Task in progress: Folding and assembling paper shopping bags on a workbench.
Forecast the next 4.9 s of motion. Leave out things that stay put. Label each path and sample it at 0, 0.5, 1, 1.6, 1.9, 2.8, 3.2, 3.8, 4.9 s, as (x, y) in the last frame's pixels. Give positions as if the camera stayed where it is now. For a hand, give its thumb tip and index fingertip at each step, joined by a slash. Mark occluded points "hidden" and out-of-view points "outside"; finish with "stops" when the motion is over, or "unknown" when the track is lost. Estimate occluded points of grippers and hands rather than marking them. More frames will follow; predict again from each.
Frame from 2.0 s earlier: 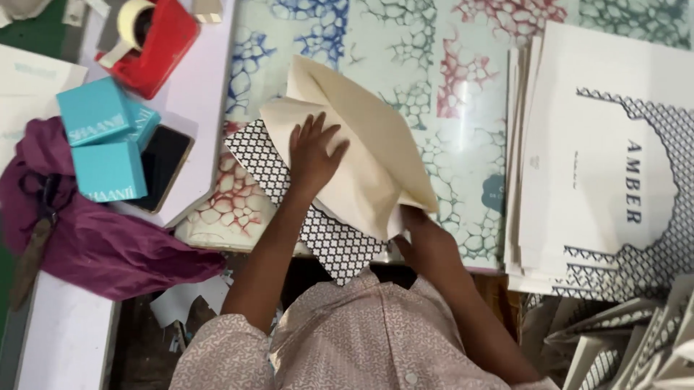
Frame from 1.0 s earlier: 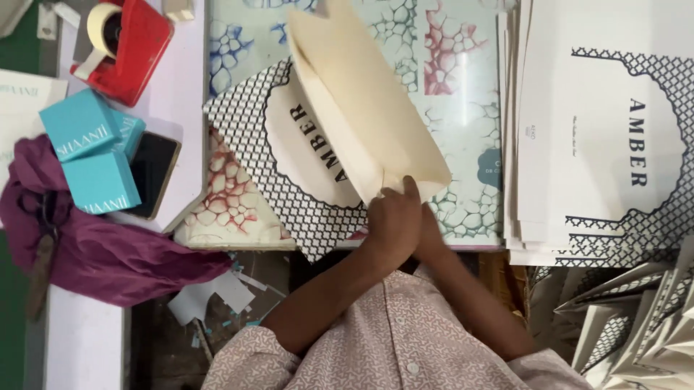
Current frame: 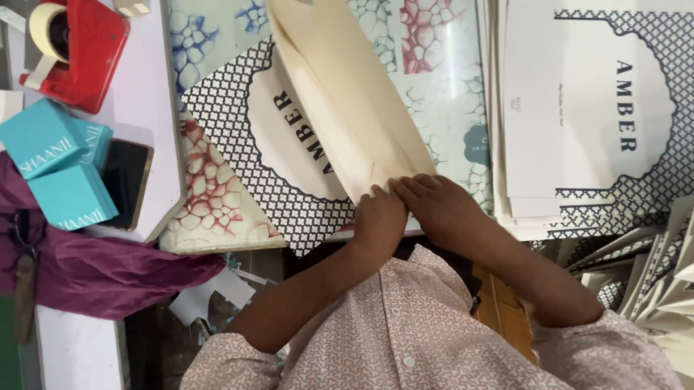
white AMBER paper bag with black lattice print: (314, 125) (321, 128) (323, 125) (328, 126) (328, 126) (318, 138) (307, 146) (306, 148) (338, 136)
left hand: (389, 211)/(387, 195) (389, 223)/(384, 213) (352, 190)/(341, 162) (373, 196)/(354, 161) (373, 194)/(357, 160) (388, 230)/(384, 199) (394, 239)/(393, 220) (394, 230)/(391, 213) (361, 220)/(359, 198)
right hand: (415, 211)/(394, 184) (391, 203)/(389, 173) (420, 205)/(402, 194) (384, 202)/(390, 192) (385, 198)/(385, 198) (380, 248)/(380, 222) (393, 207)/(395, 200) (370, 175)/(369, 162) (402, 204)/(405, 168)

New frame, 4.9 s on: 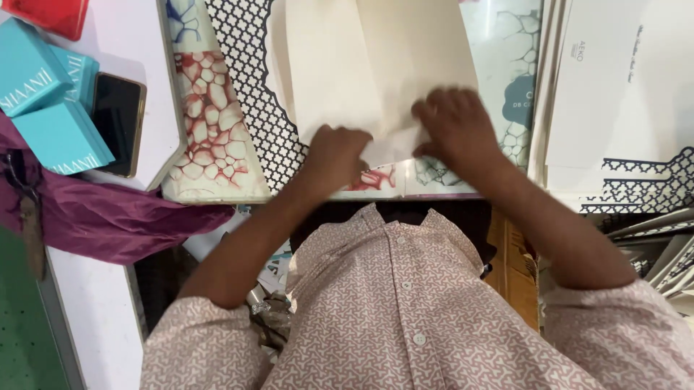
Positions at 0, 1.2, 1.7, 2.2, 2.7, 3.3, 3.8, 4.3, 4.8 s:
white AMBER paper bag with black lattice print: (347, 76) (355, 81) (369, 111) (359, 133) (328, 139) (334, 117) (352, 60) (347, 65) (333, 61)
left hand: (369, 174)/(368, 150) (345, 144)/(357, 135) (378, 200)/(382, 187) (387, 226)/(399, 199) (340, 245)/(338, 208) (352, 222)/(346, 194) (347, 152)/(330, 106) (373, 129)/(362, 97) (391, 149)/(340, 79)
right hand: (415, 158)/(422, 116) (389, 157)/(380, 148) (406, 189)/(399, 185) (418, 211)/(413, 194) (376, 227)/(369, 205) (414, 193)/(393, 174) (385, 175)/(387, 145) (377, 157)/(390, 107) (349, 70)/(352, 29)

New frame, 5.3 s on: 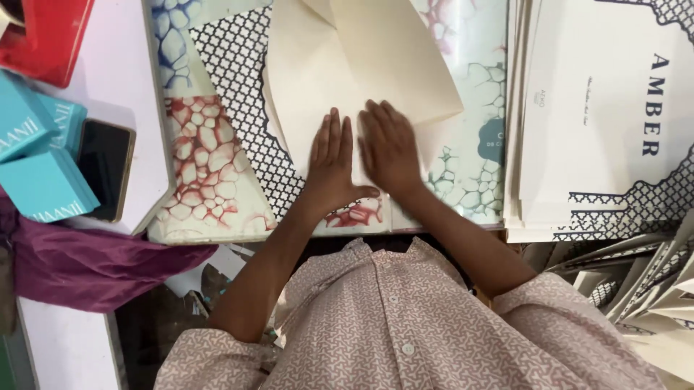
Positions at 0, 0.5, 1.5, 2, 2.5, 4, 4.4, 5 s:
white AMBER paper bag with black lattice print: (331, 92) (328, 98) (320, 145) (342, 149) (341, 149) (346, 162) (343, 160) (349, 161)
left hand: (377, 196)/(346, 119) (376, 193)/(357, 122) (341, 23)/(346, 17) (341, 30)/outside (356, 46)/(365, 7) (363, 123)/(336, 68) (367, 107)/(356, 59) (370, 103)/(364, 61)
right hand: (359, 141)/(365, 113) (398, 101)/(411, 59) (390, 108)/(389, 83) (374, 42)/(374, 39) (420, 59)/(391, 23) (371, 103)/(383, 57) (374, 88)/(376, 46) (375, 97)/(378, 57)

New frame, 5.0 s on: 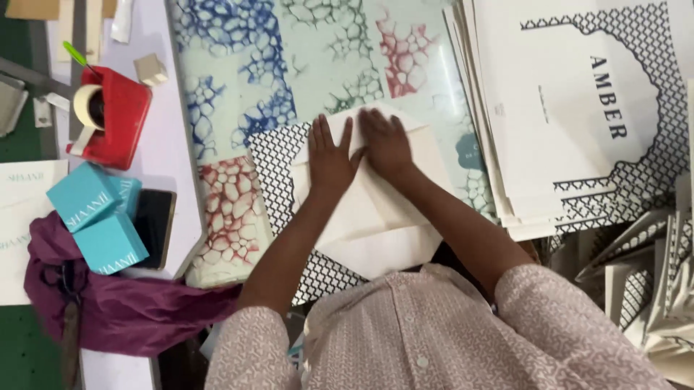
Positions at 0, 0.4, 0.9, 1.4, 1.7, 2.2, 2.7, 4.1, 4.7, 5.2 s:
white AMBER paper bag with black lattice print: (352, 200) (350, 193) (340, 183) (343, 186) (341, 184) (340, 181) (347, 177) (308, 192) (311, 182) (313, 184)
left hand: (361, 149)/(350, 117) (363, 154)/(349, 122) (286, 111)/(286, 113) (284, 120)/(275, 130) (289, 123)/(281, 117) (338, 105)/(318, 72) (360, 120)/(352, 84) (343, 126)/(333, 100) (350, 134)/(331, 111) (348, 131)/(333, 108)
right hand: (366, 144)/(361, 113) (397, 142)/(390, 112) (360, 218)/(357, 177) (364, 240)/(359, 215) (390, 199)/(396, 172) (381, 202)/(366, 171) (372, 203)/(373, 175) (367, 214)/(361, 179) (340, 53)/(349, 62) (321, 43)/(328, 65)

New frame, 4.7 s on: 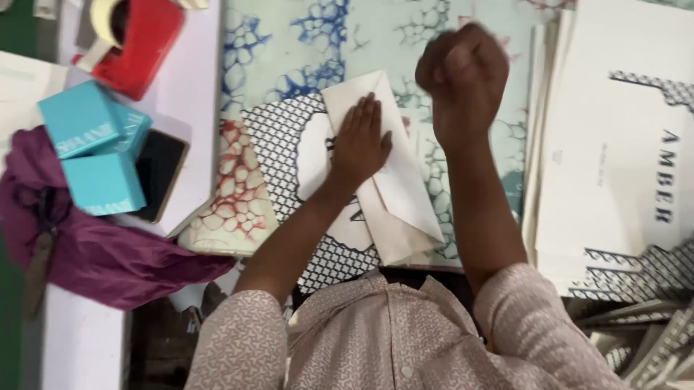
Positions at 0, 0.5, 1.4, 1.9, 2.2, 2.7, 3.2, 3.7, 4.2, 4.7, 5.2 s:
white AMBER paper bag with black lattice print: (336, 179) (338, 183) (342, 183) (359, 178) (483, 172) outside outside hidden hidden hidden hidden
white AMBER paper bag with black lattice print: (627, 152) (627, 152) (627, 152) (627, 152) (627, 152) (627, 152) (631, 195) (446, 140) (373, 178) (391, 189) (348, 179)
left hand: (389, 135)/(376, 103) (389, 131)/(379, 101) (383, 112)/(344, 89) (378, 186)/(337, 160) (439, 275)/(429, 236) (436, 271)/(443, 263) (437, 266)/(445, 258) (388, 204)/(390, 183) (319, 96)/(307, 71) (327, 106)/(295, 117) (371, 338)/(328, 273)
right hand: (423, 61)/(427, 73) (390, 25)/(389, 52) (364, 222)/(386, 190) (421, 227)/(432, 198) (555, 259)/(575, 234) outside (520, 230)/(588, 223) (474, 260)/(467, 248) (578, 265)/(569, 250) (471, 230)/(492, 188) (441, 313)/(501, 264)

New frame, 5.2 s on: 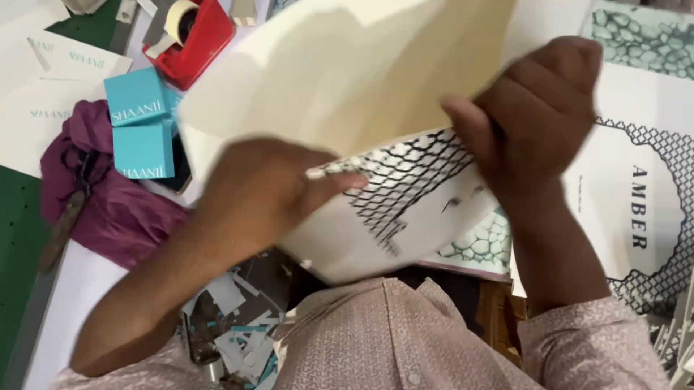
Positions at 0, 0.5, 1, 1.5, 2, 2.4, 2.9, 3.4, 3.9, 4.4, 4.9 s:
white AMBER paper bag with black lattice print: (363, 130) (424, 113) (469, 163) (489, 115) (425, 144) (459, 138) (385, 162) (375, 159) (390, 152) (382, 158) (376, 166)
left hand: (375, 198)/(347, 171) (409, 277)/(398, 249) (418, 241)/(419, 211) (415, 244)/(414, 224) (407, 257)/(397, 229) (422, 255)/(394, 227) (287, 217)/(295, 203) (277, 236)/(253, 217) (272, 229)/(280, 204) (316, 217)/(294, 177) (325, 195)/(302, 162)
right hand: (421, 158)/(459, 151) (380, 287)/(429, 257) (491, 289)/(528, 262) (416, 227)/(434, 216) (425, 262)/(461, 241) (400, 247)/(391, 205) (505, 253)/(495, 235) (451, 223)/(443, 205) (487, 249)/(492, 216) (476, 244)/(479, 218) (437, 181)/(465, 162)

